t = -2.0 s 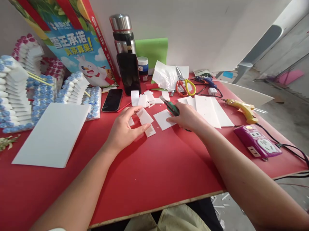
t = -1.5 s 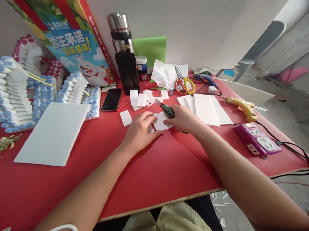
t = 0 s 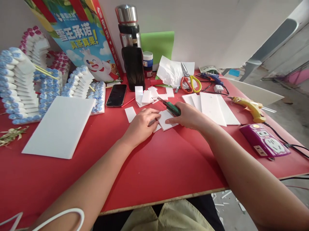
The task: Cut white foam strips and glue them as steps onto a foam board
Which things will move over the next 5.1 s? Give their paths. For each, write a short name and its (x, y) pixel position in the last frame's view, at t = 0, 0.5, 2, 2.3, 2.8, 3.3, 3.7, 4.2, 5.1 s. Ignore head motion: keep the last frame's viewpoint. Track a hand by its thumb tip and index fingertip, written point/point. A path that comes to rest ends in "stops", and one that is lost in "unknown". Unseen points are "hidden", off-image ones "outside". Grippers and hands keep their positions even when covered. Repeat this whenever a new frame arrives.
green utility knife: (172, 108) (172, 109) (171, 109) (172, 109) (176, 110) (171, 114) (170, 114) (172, 117) (196, 135)
left hand: (157, 121)/(163, 118) (152, 120)/(157, 115) (167, 129)/(164, 122) (165, 128)/(163, 122) (162, 125)/(159, 122) stops
right hand: (166, 122)/(177, 114) (167, 121)/(177, 114) (167, 122)/(175, 114) (168, 121)/(176, 114) (179, 116)/(181, 120) (177, 120)/(176, 123) (178, 120)/(176, 123) (182, 125)/(182, 128) (203, 143)/(202, 147)

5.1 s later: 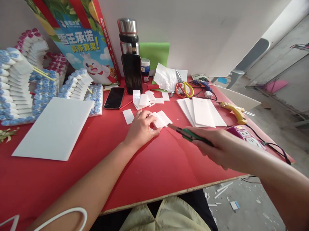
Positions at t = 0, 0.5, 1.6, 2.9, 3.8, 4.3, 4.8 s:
green utility knife: (190, 135) (165, 108) (165, 105) (162, 106) (175, 99) (143, 122) (155, 113)
short white foam strip: (128, 116) (128, 116) (128, 116) (128, 116) (126, 116) (126, 116) (129, 108)
white foam strip: hidden (146, 127) (146, 127) (146, 127) (146, 127) (140, 126) (148, 124)
white foam strip: (157, 120) (149, 112) (154, 116) hidden (150, 111) stops
wide white foam piece: (165, 118) (162, 116) (159, 115) (156, 116) (167, 110) stops
left hand: (159, 126)/(157, 123) (153, 121)/(148, 106) (161, 126)/(160, 111) (152, 113)/(151, 106) (125, 111)/(120, 107) (131, 121)/(126, 111) (138, 118)/(128, 100)
right hand: (196, 142)/(195, 145) (159, 121)/(169, 116) (162, 114)/(167, 117) (159, 117)/(165, 118) (168, 108)/(174, 108) (146, 134)/(150, 129) (158, 126)/(159, 122)

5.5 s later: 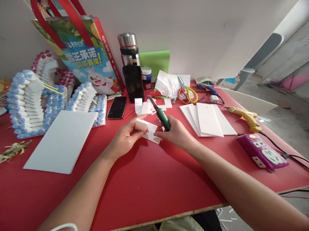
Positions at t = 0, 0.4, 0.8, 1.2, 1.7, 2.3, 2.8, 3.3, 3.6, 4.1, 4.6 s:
green utility knife: (162, 116) (157, 124) (162, 121) (160, 121) (160, 119) (163, 117) (165, 117) (166, 115) (167, 114) (164, 117) (164, 117)
short white foam strip: (141, 125) (130, 120) (144, 126) (147, 127) (146, 126) (151, 133) (156, 131) stops
white foam strip: (153, 137) (152, 135) (154, 122) (152, 125) (148, 126) (151, 134) (156, 131) (155, 130) (154, 130) (156, 128) (156, 127)
left hand: (145, 130)/(148, 127) (130, 116)/(133, 118) (145, 122)/(148, 117) (147, 124)/(152, 119) (147, 124)/(150, 120) (154, 129)/(156, 130) (152, 127)/(161, 130) (151, 127)/(158, 128) (150, 125)/(157, 127) (151, 126)/(158, 129) (153, 129)/(157, 128)
right hand: (156, 134)/(162, 128) (157, 141)/(163, 133) (153, 131)/(158, 128) (154, 134)/(161, 132) (151, 130)/(158, 128) (155, 127)/(164, 129) (159, 122)/(164, 128) (159, 120)/(164, 124) (159, 133)/(158, 118) (159, 135)/(158, 121) (158, 138)/(157, 122)

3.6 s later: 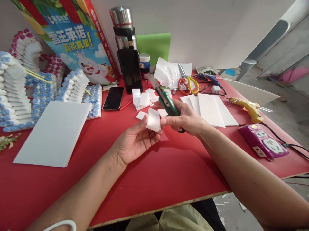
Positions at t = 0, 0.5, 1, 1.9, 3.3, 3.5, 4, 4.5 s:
green utility knife: (167, 103) (165, 106) (164, 106) (171, 104) (168, 107) (176, 99) (173, 103) (178, 102)
short white foam strip: (153, 121) (152, 122) (154, 122) (150, 117) (153, 119) (161, 115) (158, 120) (159, 118)
white foam strip: (154, 119) (155, 117) (156, 117) (160, 109) (154, 119) (162, 115) (159, 120) (159, 118)
left hand: (149, 115)/(157, 118) (150, 116)/(158, 119) (152, 119)/(157, 118) (153, 121)/(158, 115) (158, 129)/(158, 111) (148, 121)/(153, 109) (153, 122)/(154, 112) (151, 121)/(155, 109)
right hand: (159, 123)/(158, 108) (158, 125)/(157, 111) (157, 128)/(157, 112) (162, 124)/(161, 98) (160, 122)/(167, 122) (165, 115)/(174, 114) (162, 122)/(175, 120) (168, 114)/(173, 114)

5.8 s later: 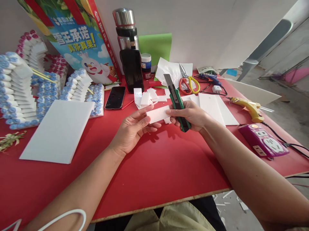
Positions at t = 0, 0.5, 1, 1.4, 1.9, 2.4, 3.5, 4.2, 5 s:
green utility knife: (177, 103) (174, 106) (166, 113) (169, 105) (169, 104) (167, 106) (170, 107) (159, 110) (163, 108)
short white foam strip: (158, 115) (155, 112) (145, 113) (159, 127) (159, 123) (158, 124) (158, 133) (126, 106) (142, 110)
white foam strip: (158, 115) (156, 112) (145, 113) (159, 127) (159, 123) (158, 124) (158, 133) (126, 106) (142, 110)
white foam strip: hidden hidden hidden (145, 115) (145, 115) (145, 115) (145, 115) (148, 116) (164, 115)
left hand: (152, 117)/(153, 106) (153, 118)/(151, 102) (147, 113)/(152, 110) (157, 120)/(164, 124) (155, 118)/(163, 122) (154, 120)/(162, 123) (156, 134)/(162, 133) (126, 103)/(126, 104) (141, 109)/(140, 109)
right hand: (165, 112)/(172, 114) (163, 111)/(166, 114) (156, 118)/(156, 124) (161, 117)/(158, 113) (162, 117)/(159, 113) (160, 117)/(155, 114) (164, 123)/(166, 121) (155, 121)/(162, 116) (159, 118)/(170, 110)

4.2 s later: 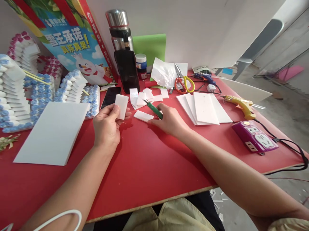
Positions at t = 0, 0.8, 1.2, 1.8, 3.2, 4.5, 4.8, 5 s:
green utility knife: (154, 110) (158, 108) (165, 106) (163, 107) (164, 110) (163, 115) stops
short white foam strip: (121, 107) (137, 110) (144, 118) (148, 122) (153, 126) (158, 123) stops
white foam strip: (121, 107) (137, 110) (144, 118) (148, 122) (153, 126) (158, 123) stops
white foam strip: (143, 116) (160, 115) (163, 111) (170, 104) stops
left hand: (121, 104)/(121, 105) (136, 110)/(136, 109) (143, 115)/(145, 116) (150, 120)/(150, 120) (154, 129)/(152, 126) (156, 127)/(157, 129) stops
right hand: (150, 121)/(158, 116) (155, 118)/(166, 110) (165, 113)/(171, 108) (154, 118)/(164, 119) (158, 122)/(171, 119) (164, 127)/(166, 123) stops

